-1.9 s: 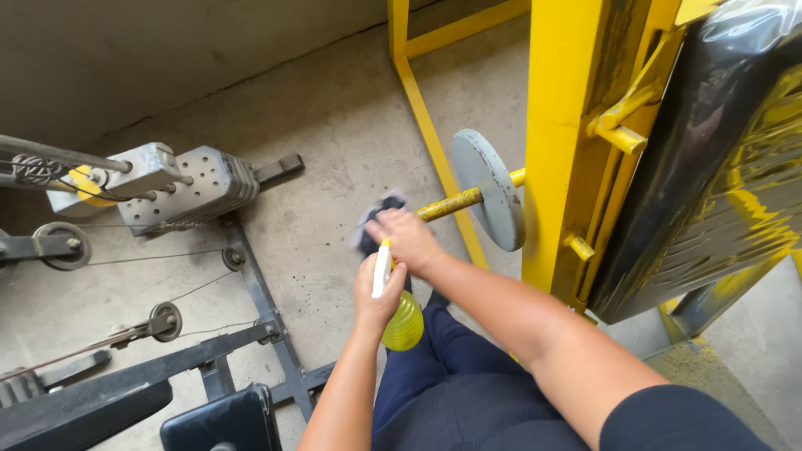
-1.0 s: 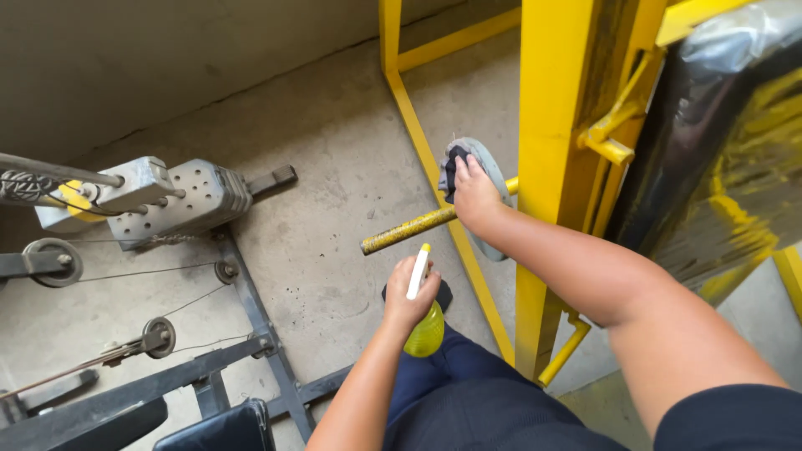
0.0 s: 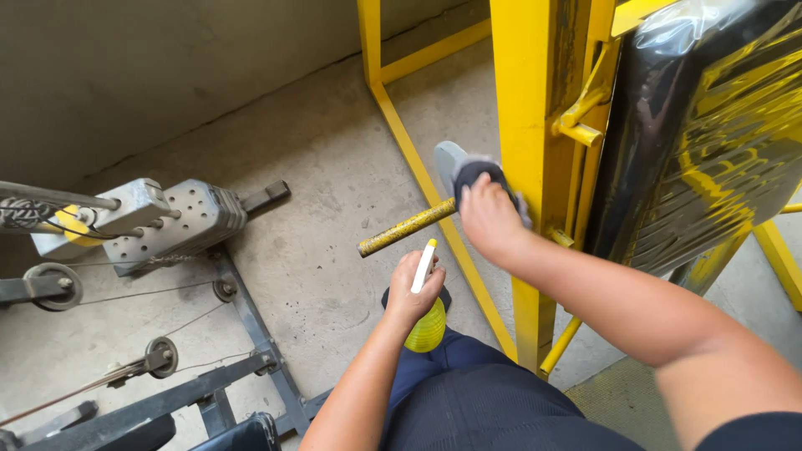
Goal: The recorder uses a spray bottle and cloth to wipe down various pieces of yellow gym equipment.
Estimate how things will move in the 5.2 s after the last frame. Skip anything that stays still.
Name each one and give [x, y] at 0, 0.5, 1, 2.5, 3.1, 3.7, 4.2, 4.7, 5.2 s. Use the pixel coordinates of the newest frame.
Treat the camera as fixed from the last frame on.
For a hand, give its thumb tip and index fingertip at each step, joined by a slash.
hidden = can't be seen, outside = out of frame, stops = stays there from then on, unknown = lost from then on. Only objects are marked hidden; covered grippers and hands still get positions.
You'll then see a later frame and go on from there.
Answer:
yellow spray bottle with white trigger head: [425, 316] [426, 320] [429, 306] [464, 309] [498, 288] [500, 238] [510, 76] outside [431, 124]
black cloth with grey edge: [481, 183] [442, 154] [445, 166] [535, 141] [563, 281] [557, 167] [639, 134] outside outside
left hand: [440, 270]/[434, 262] [439, 275]/[433, 269] [441, 264]/[435, 256] [489, 267]/[481, 257] [534, 234]/[522, 235] [519, 182]/[508, 175] outside outside [516, 67]/[498, 59]
right hand: [471, 202]/[475, 186] [448, 203]/[447, 184] [448, 200]/[447, 178] [508, 185]/[511, 155] [597, 304]/[568, 275] [561, 199]/[556, 171] [646, 182]/[650, 131] [583, 1]/outside outside

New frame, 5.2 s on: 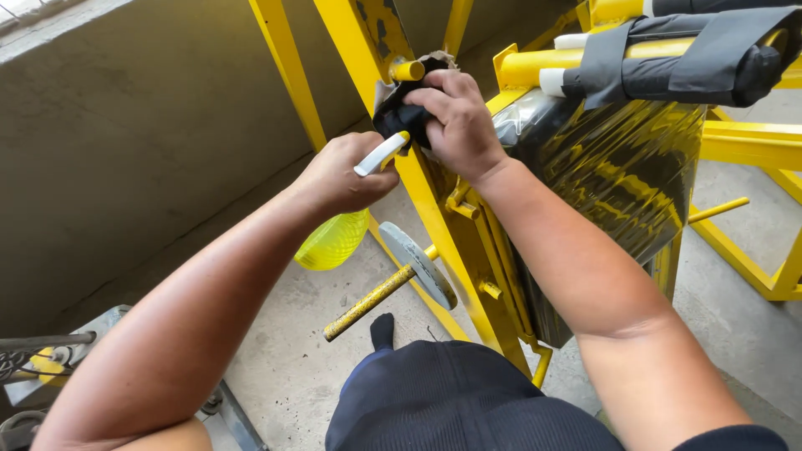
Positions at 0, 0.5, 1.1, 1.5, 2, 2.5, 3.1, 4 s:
yellow spray bottle with white trigger head: [338, 225] [353, 226] [326, 225] [298, 194] [296, 164] [280, 189] [373, 240] [474, 310]
black cloth with grey edge: [409, 108] [420, 128] [422, 177] [325, 58] outside [376, 127] [530, 139] [535, 248]
left hand: [390, 175]/[379, 170] [398, 174]/[389, 164] [355, 173]/[348, 166] [313, 134]/[307, 124] [302, 101]/[295, 94] [297, 125]/[290, 117] [426, 199]/[424, 180] [520, 283]/[514, 273]
right hand: [431, 117]/[412, 99] [431, 151]/[412, 138] [408, 214]/[412, 205] [342, 100]/[340, 69] outside [378, 146]/[374, 135] [553, 165]/[551, 128] [522, 280]/[512, 264]

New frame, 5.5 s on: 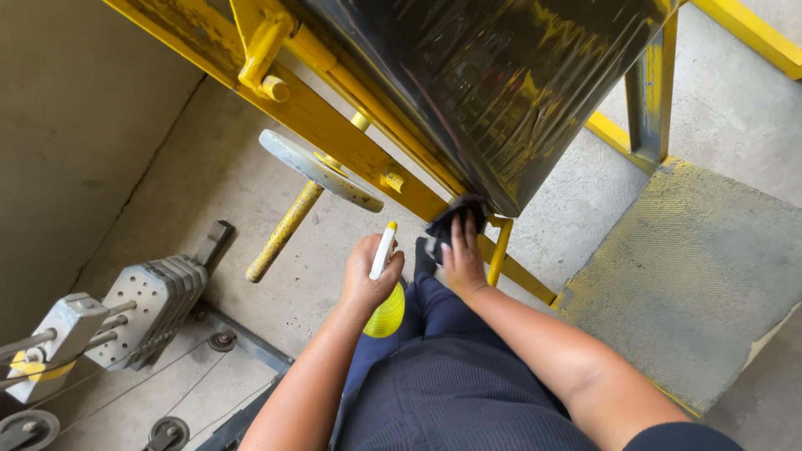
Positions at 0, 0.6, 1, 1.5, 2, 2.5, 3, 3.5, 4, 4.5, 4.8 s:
yellow spray bottle with white trigger head: [383, 299] [393, 320] [407, 341] [445, 350] [485, 353] [510, 357] [538, 350] [545, 324] [541, 316] [541, 315] [548, 312]
black cloth with grey edge: [456, 223] [455, 265] [491, 236] [511, 265] [505, 262] [490, 274] [519, 274] [534, 283] [547, 296] [548, 295] [536, 290]
left hand: [398, 257]/[392, 252] [416, 280]/[411, 274] [434, 305]/[431, 298] [468, 320]/[464, 315] [491, 330]/[492, 323] [512, 332]/[512, 327] [539, 328]/[539, 320] [549, 313]/[552, 305] [548, 310]/[547, 302] [547, 311]/[546, 303] [551, 305]/[552, 298]
right hand: [444, 245]/[457, 216] [466, 289]/[467, 256] [480, 256]/[489, 234] [501, 277]/[514, 265] [493, 277]/[507, 261] [490, 295]/[491, 272] [511, 291]/[520, 273] [522, 293]/[535, 283] [543, 302]/[551, 298] [544, 298]/[552, 294] [528, 297]/[541, 289]

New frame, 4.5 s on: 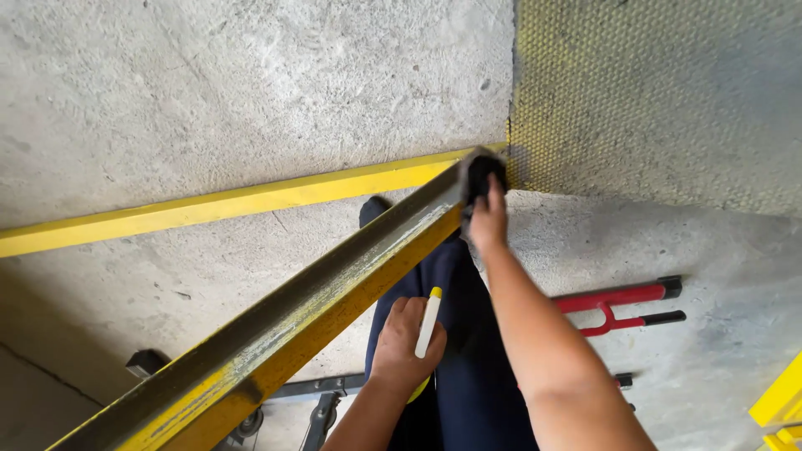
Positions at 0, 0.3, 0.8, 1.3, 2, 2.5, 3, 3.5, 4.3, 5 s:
yellow spray bottle with white trigger head: [424, 357] [404, 400] outside outside hidden hidden hidden hidden hidden hidden
black cloth with grey edge: [481, 183] [442, 221] [234, 362] outside hidden hidden hidden hidden hidden hidden
left hand: [436, 328]/[430, 309] [412, 363]/[406, 345] outside outside unknown
right hand: [478, 196]/[490, 174] [437, 241]/[449, 213] [253, 387]/[237, 329] outside unknown

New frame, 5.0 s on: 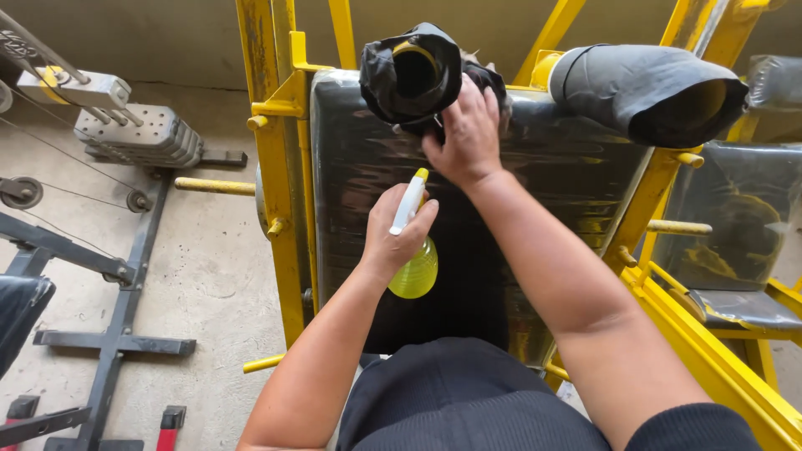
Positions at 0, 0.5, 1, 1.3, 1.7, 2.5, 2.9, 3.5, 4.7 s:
yellow spray bottle with white trigger head: [412, 254] [428, 259] [407, 254] [367, 264] [327, 290] [286, 311] [299, 312] [391, 301] [522, 292]
black cloth with grey edge: [466, 95] [453, 82] [451, 135] [363, 134] [320, 128] [323, 233] [374, 129] [496, 148] [673, 91]
left hand: [433, 205]/[424, 198] [442, 209]/[434, 200] [418, 205]/[412, 195] [372, 213]/[366, 205] [331, 241]/[325, 234] [295, 262]/[291, 255] [317, 263]/[312, 256] [413, 255]/[407, 247] [546, 245]/[537, 237]
right hand: [431, 134]/[439, 79] [448, 87]/[452, 68] [448, 181]/[433, 144] [375, 175]/[359, 141] [314, 178]/[295, 149] [318, 277]/[299, 248] [373, 173]/[362, 138] [484, 186]/[484, 154] [596, 118]/[608, 92]

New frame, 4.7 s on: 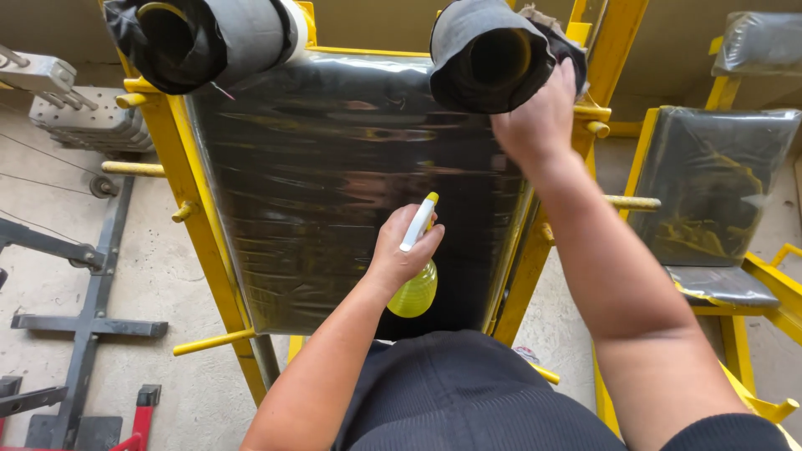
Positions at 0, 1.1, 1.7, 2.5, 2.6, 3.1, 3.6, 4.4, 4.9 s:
yellow spray bottle with white trigger head: [414, 277] [374, 323] [280, 362] [221, 386] [210, 392] [238, 364] [267, 340] [279, 322] [226, 301]
black cloth with grey edge: [559, 55] [509, 181] [295, 215] [269, 252] [235, 229] [396, 262] [210, 157] [196, 107] [363, 178]
left hand: [439, 228]/[432, 219] [393, 272]/[387, 263] [294, 310]/[288, 299] [231, 333]/[227, 324] [216, 340]/[212, 331] [245, 311]/[241, 303] [269, 289]/[262, 281] [279, 269]/[271, 263] [245, 243]/[229, 226]
right hand: [484, 89]/[495, 59] [493, 219]/[490, 188] [295, 247]/[271, 224] [269, 283]/[250, 262] [244, 260]/[216, 242] [395, 289]/[379, 266] [223, 204]/[192, 179] [211, 153]/[174, 118] [374, 213]/[352, 190]

